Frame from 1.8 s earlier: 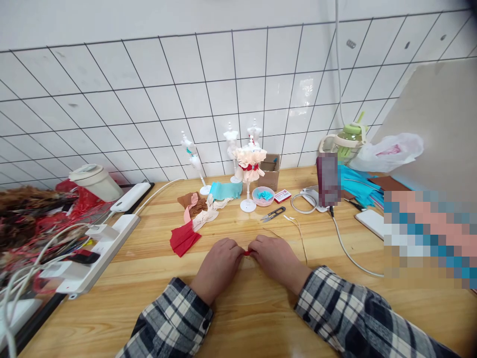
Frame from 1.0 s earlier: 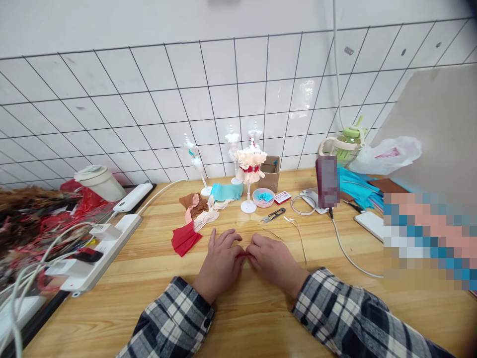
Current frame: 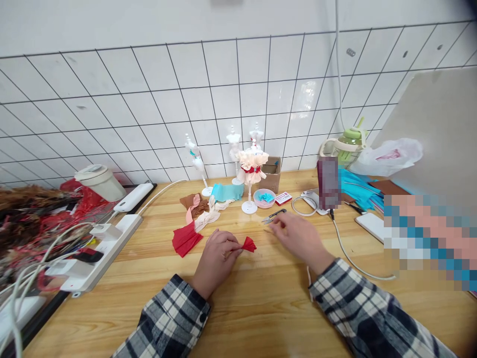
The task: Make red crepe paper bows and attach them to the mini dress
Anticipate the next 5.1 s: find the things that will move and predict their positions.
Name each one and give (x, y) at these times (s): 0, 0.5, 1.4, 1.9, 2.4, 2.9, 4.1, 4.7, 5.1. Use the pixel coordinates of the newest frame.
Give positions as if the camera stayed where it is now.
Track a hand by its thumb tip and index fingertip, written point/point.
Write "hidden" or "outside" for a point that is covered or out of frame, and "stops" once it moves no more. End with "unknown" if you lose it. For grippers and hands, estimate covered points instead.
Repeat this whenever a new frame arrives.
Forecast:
red crepe paper piece: (247, 245) (241, 238) (235, 245) (234, 247) (232, 241) stops
long white tape strip: (310, 259) (319, 280) (319, 280) (303, 240) (258, 260) (281, 280) (302, 231) (314, 237) (314, 237)
short white tape piece: hidden hidden hidden hidden hidden hidden (239, 243) (242, 245) (250, 242)
left hand: (241, 249)/(244, 250) (238, 244)/(241, 245) (235, 252)/(237, 231) (240, 246)/(243, 241) (256, 260)/(251, 274) (247, 267)/(240, 272) (242, 251)/(244, 239) (243, 259)/(247, 235) (227, 247)/(255, 237)
right hand: (273, 225)/(275, 225) (300, 223)/(303, 227) (297, 215)/(301, 221) (292, 212)/(292, 211) (255, 265)/(254, 260) (252, 272)/(254, 274) (299, 219)/(296, 211) (296, 212)/(302, 208) (260, 255)/(249, 256)

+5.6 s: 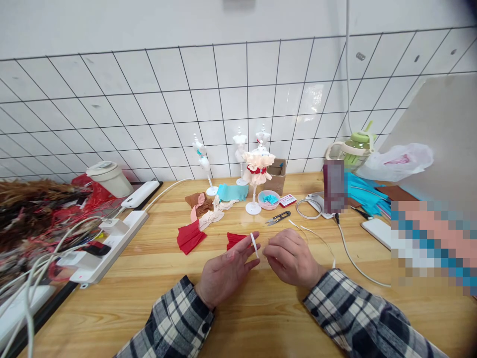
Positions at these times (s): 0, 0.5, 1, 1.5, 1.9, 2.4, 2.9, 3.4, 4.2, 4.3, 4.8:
short white tape piece: (254, 245) (263, 247) (253, 246) (252, 252) (251, 251) (249, 249) (251, 251) (251, 248) (257, 250) (259, 250) (257, 260)
left hand: (235, 252)/(258, 235) (256, 265)/(260, 244) (257, 256)/(262, 258) (251, 255)/(254, 261) (250, 254)/(253, 265) (250, 254)/(258, 261) (252, 253)/(258, 263) (253, 254)/(257, 270) (253, 259)/(261, 262) (254, 262)/(262, 264) (255, 266)/(261, 269)
right hand: (268, 254)/(260, 252) (273, 248)/(272, 251) (257, 248)/(259, 251) (254, 254)/(248, 252) (255, 255)/(248, 253) (256, 258)/(248, 253) (257, 253)/(248, 250) (259, 251)/(252, 244) (258, 247)/(262, 250) (262, 241)/(264, 246) (286, 175)/(289, 178)

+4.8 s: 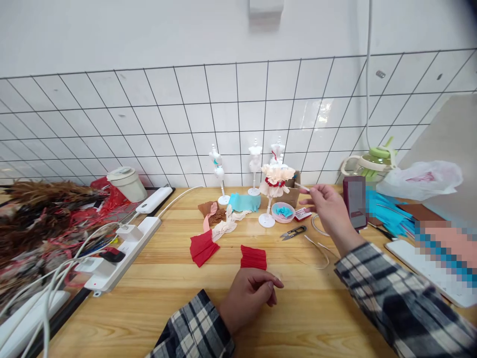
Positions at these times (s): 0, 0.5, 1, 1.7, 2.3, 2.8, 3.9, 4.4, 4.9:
small cardboard box: (291, 193) (291, 193) (292, 193) (304, 194) stops
left hand: (276, 285)/(283, 290) (277, 288)/(284, 290) (275, 286)/(283, 287) (273, 284)/(283, 286) (271, 283)/(282, 285) (279, 286)/(283, 290) (277, 285)/(278, 296) (272, 278)/(276, 288) (272, 275)/(276, 283)
right hand: (308, 189)/(311, 192) (298, 185)/(296, 184) (298, 191)/(291, 187) (310, 207)/(302, 198) (262, 235)/(261, 225) (263, 241)/(257, 231) (281, 292)/(273, 270) (277, 281)/(276, 278) (279, 277)/(270, 265)

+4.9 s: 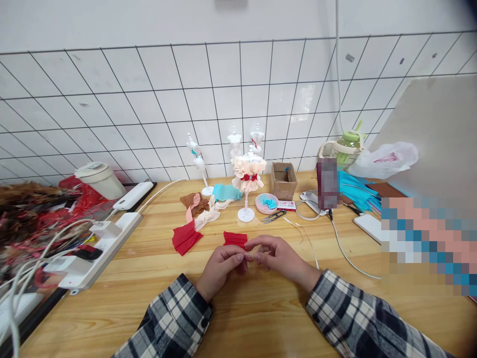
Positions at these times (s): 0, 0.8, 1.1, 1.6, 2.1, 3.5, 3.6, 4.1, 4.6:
red crepe paper piece: (235, 240) (235, 240) (235, 240) (235, 240) (235, 240) (245, 249) (245, 249) (247, 249) (248, 253)
left hand: (246, 255)/(251, 262) (248, 254)/(249, 265) (252, 263)/(251, 277) (250, 259)/(253, 270) (251, 263)/(251, 277) (245, 258)/(248, 256) stops
right hand: (252, 256)/(246, 247) (265, 240)/(254, 224) (252, 271)/(240, 258) (269, 260)/(247, 235) (255, 264)/(251, 261) (251, 264)/(246, 228) (251, 260)/(245, 227) (253, 257)/(244, 229) (252, 258)/(242, 237)

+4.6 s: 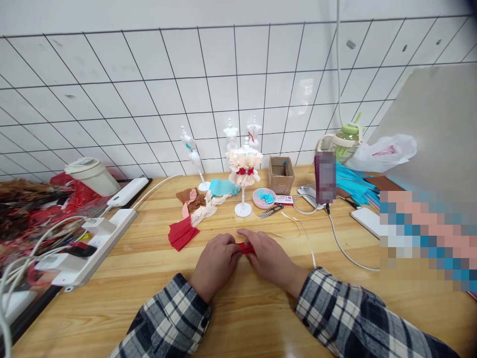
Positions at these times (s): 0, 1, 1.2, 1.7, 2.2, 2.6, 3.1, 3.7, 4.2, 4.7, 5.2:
red crepe paper piece: (244, 248) (242, 251) (245, 251) (236, 231) (245, 237) (249, 238) (247, 239) (246, 242) (247, 242) (252, 261) (240, 237)
left hand: (241, 251)/(244, 253) (243, 252)/(243, 255) (241, 252)/(241, 256) (235, 239)/(234, 242) (242, 244)/(242, 245) (242, 246)/(245, 246) (244, 244)/(244, 246) (244, 246)/(244, 244) (245, 245)/(244, 246) (249, 258)/(248, 263) (236, 239)/(238, 240)
right hand: (249, 253)/(239, 232) (252, 253)/(244, 233) (253, 249)/(245, 231) (245, 243)/(250, 244) (242, 244)/(245, 249) (244, 243)/(247, 248) (243, 245)/(246, 249) (242, 247)/(242, 249) (242, 248)/(241, 251) (254, 265)/(254, 263) (274, 233)/(254, 242)

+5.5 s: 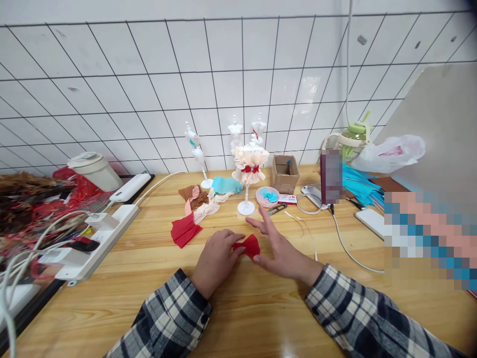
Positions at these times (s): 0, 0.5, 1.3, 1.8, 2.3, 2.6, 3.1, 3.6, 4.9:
red crepe paper piece: (248, 246) (246, 244) (245, 246) (246, 248) (247, 249) (248, 250) (244, 252) (251, 253) (244, 236)
left hand: (242, 248)/(246, 239) (242, 252)/(244, 256) (244, 251)/(249, 253) (244, 251)/(247, 254) (243, 250)/(246, 254) (244, 249)/(247, 254) (245, 254)/(250, 250) (244, 254)/(244, 258) (240, 241)/(240, 245)
right hand: (252, 259)/(259, 208) (257, 254)/(246, 225) (255, 253)/(245, 230) (255, 251)/(246, 235) (254, 250)/(247, 237) (254, 249)/(247, 238) (252, 250)/(245, 243) (253, 254)/(246, 243) (252, 243)/(241, 249)

